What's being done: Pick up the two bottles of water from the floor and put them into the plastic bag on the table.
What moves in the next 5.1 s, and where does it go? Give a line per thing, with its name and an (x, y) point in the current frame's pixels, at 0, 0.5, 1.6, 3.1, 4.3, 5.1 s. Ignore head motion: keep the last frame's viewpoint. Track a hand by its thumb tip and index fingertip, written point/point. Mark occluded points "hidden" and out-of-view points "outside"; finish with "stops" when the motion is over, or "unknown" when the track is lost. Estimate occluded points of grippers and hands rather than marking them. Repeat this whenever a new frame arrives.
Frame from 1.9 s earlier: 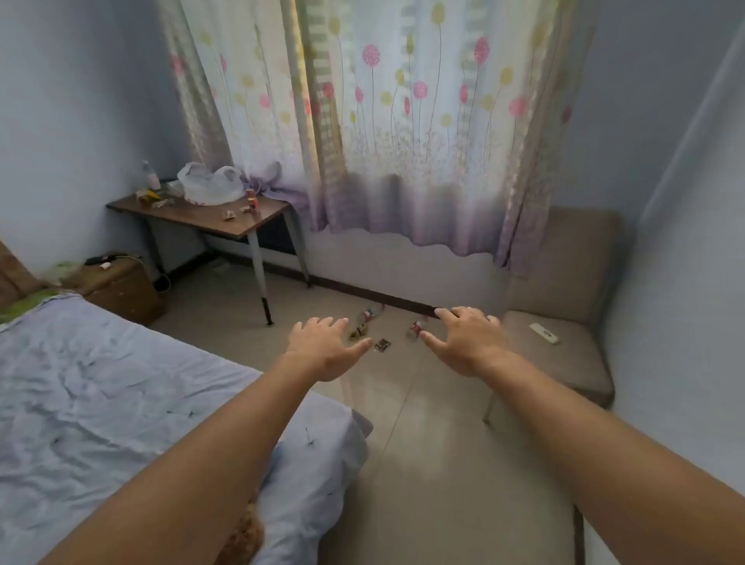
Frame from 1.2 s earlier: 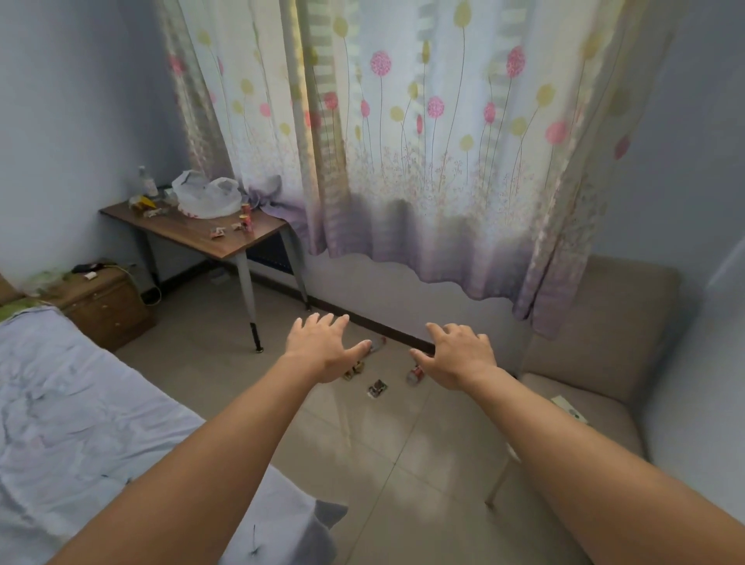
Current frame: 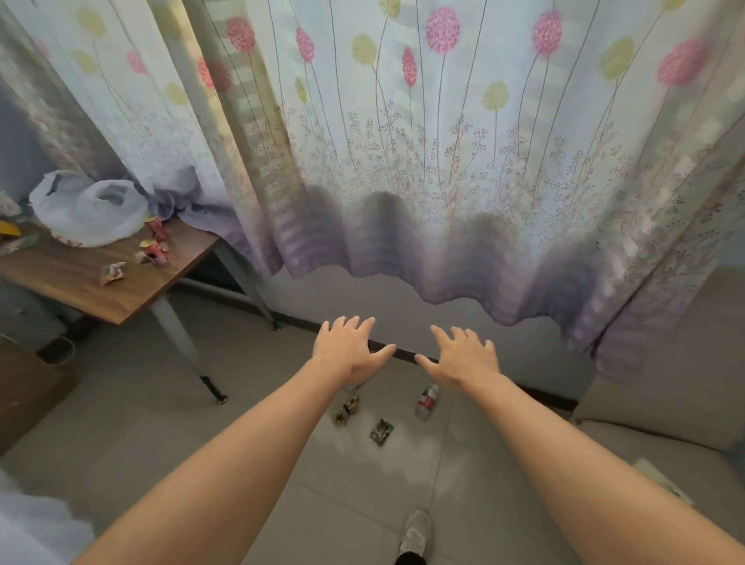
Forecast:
red-capped water bottle: (363, 374) (363, 374) (363, 374) (366, 369) (375, 343) (315, 231)
red-capped water bottle: (427, 401) (427, 401) (427, 401) (433, 394) (408, 359) (367, 242)
left hand: (393, 343)/(371, 314) (374, 291)/(359, 277) (365, 304)/(362, 296) (364, 379)/(360, 362) (377, 352)/(372, 345) (325, 241)/(317, 231)
right hand: (416, 353)/(434, 325) (409, 291)/(423, 280) (395, 319)/(416, 320) (423, 395)/(442, 387) (397, 361)/(408, 357) (349, 248)/(364, 240)

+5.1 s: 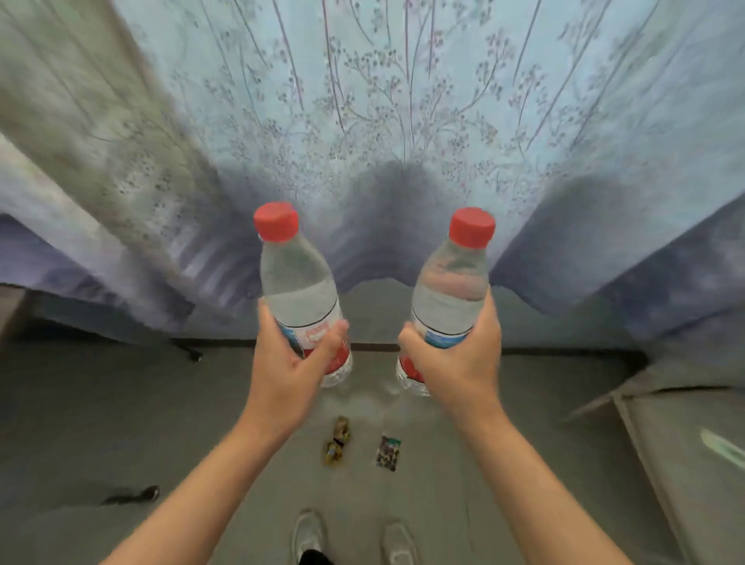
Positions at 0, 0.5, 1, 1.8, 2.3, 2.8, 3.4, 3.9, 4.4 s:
red-capped water bottle: (304, 303) outside hidden hidden hidden hidden hidden outside outside
red-capped water bottle: (446, 305) (380, 344) hidden hidden hidden hidden hidden outside outside
left hand: (341, 327)/(307, 301) (111, 470)/outside unknown
right hand: (409, 331)/(440, 304) (295, 392)/(350, 286) unknown

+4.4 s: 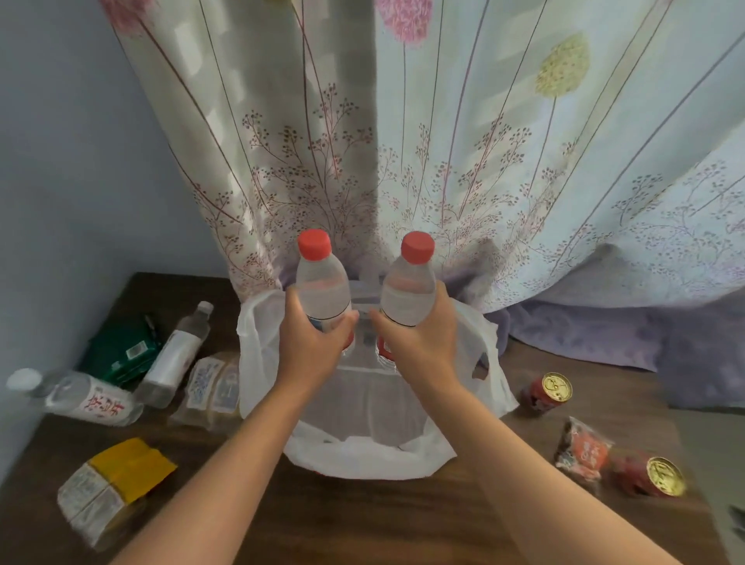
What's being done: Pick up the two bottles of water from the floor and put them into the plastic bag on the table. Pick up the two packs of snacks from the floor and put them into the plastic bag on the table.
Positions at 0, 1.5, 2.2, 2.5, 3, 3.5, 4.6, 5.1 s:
red-capped water bottle: (325, 294) (327, 307) (325, 310) (323, 308) (311, 305) (311, 305) hidden hidden
red-capped water bottle: (406, 296) (364, 300) (364, 304) (363, 307) (350, 311) (350, 311) hidden hidden
left hand: (358, 312)/(320, 283) (347, 316)/(323, 299) (347, 323)/(323, 300) (345, 323)/(311, 285) (330, 331)/(286, 279) (395, 450)/(376, 319) unknown
right hand: (373, 311)/(404, 288) (350, 312)/(371, 291) (347, 318)/(370, 294) (345, 319)/(379, 292) (375, 334)/(416, 280) (474, 455)/(550, 368) unknown

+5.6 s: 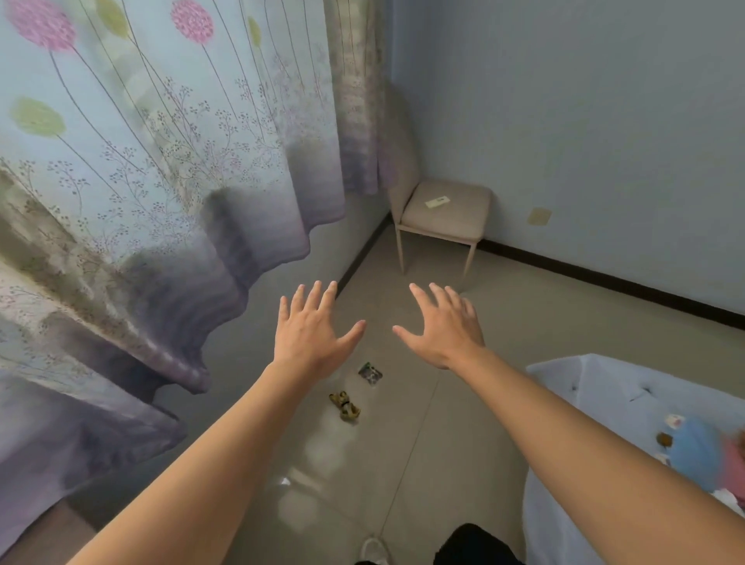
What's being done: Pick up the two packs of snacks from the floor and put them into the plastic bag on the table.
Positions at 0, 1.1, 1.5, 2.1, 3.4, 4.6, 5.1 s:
yellow snack pack: (345, 407) (345, 407) (345, 407) (345, 407) (337, 391) (303, 300) (279, 277)
clear pack of mixed nuts: (370, 373) (370, 373) (370, 373) (370, 373) (356, 371) (331, 279) (316, 236)
left hand: (362, 316)/(333, 277) (333, 290)/(307, 288) (343, 338)/(321, 336) (348, 391)/(329, 389) (344, 388)/(331, 383) (313, 302)/(296, 289) (288, 276)/(261, 264)
right hand: (393, 323)/(415, 281) (352, 288)/(350, 269) (358, 339)/(354, 322) (359, 376)/(356, 359) (359, 376)/(350, 368) (334, 289)/(322, 273) (325, 247)/(306, 229)

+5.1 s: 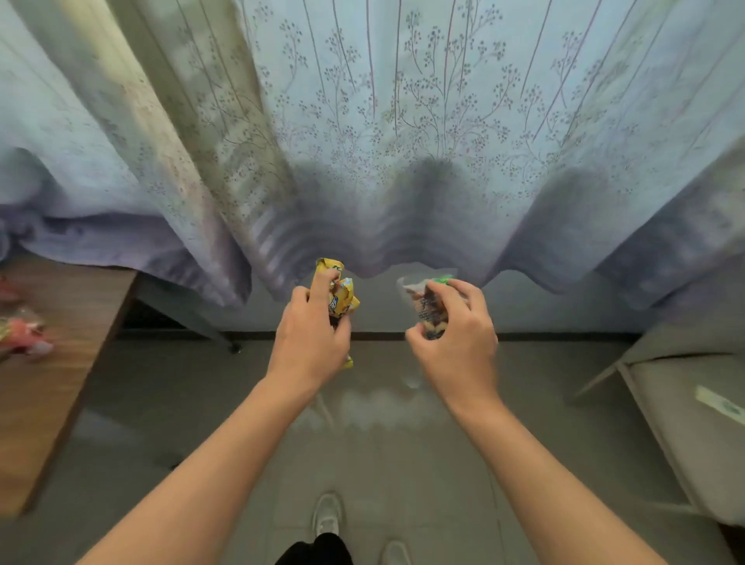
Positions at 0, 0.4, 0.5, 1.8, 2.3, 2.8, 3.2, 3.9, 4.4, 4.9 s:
yellow snack pack: (339, 303) outside outside hidden outside outside outside outside outside outside
clear pack of mixed nuts: (431, 305) (282, 258) (206, 259) outside outside outside outside outside outside outside
left hand: (348, 312)/(338, 271) (104, 308)/(37, 236) outside unknown
right hand: (420, 329)/(426, 286) (269, 302)/(253, 230) (188, 302)/(162, 225) outside outside outside outside outside outside outside

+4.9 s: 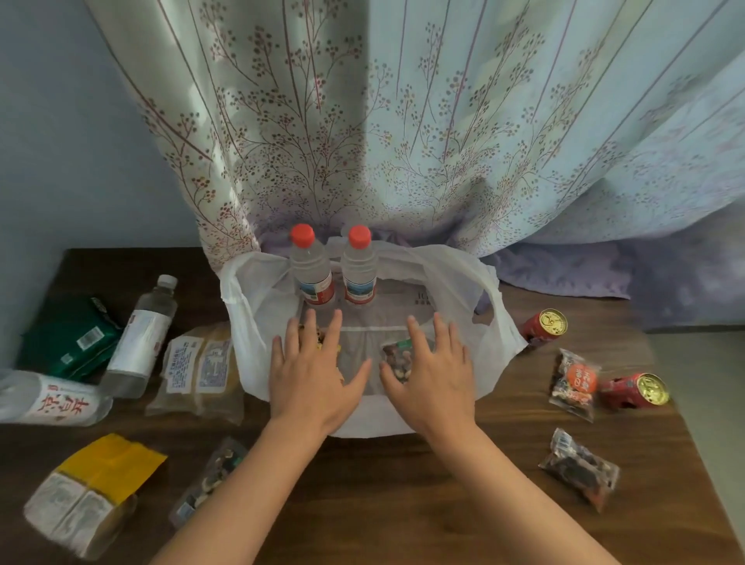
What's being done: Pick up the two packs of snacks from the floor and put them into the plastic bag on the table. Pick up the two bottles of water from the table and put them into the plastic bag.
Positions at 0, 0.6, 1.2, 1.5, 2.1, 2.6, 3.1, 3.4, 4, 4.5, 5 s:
left hand: (368, 356)/(335, 304) (404, 412)/(354, 325) outside/(555, 543) outside outside outside outside outside outside (40, 411)/outside (63, 399)/(20, 388)
right hand: (381, 358)/(412, 312) (436, 424)/(469, 336) outside outside outside outside outside outside/(9, 378) outside/(8, 280) (86, 348)/(126, 296) (119, 342)/(179, 299)

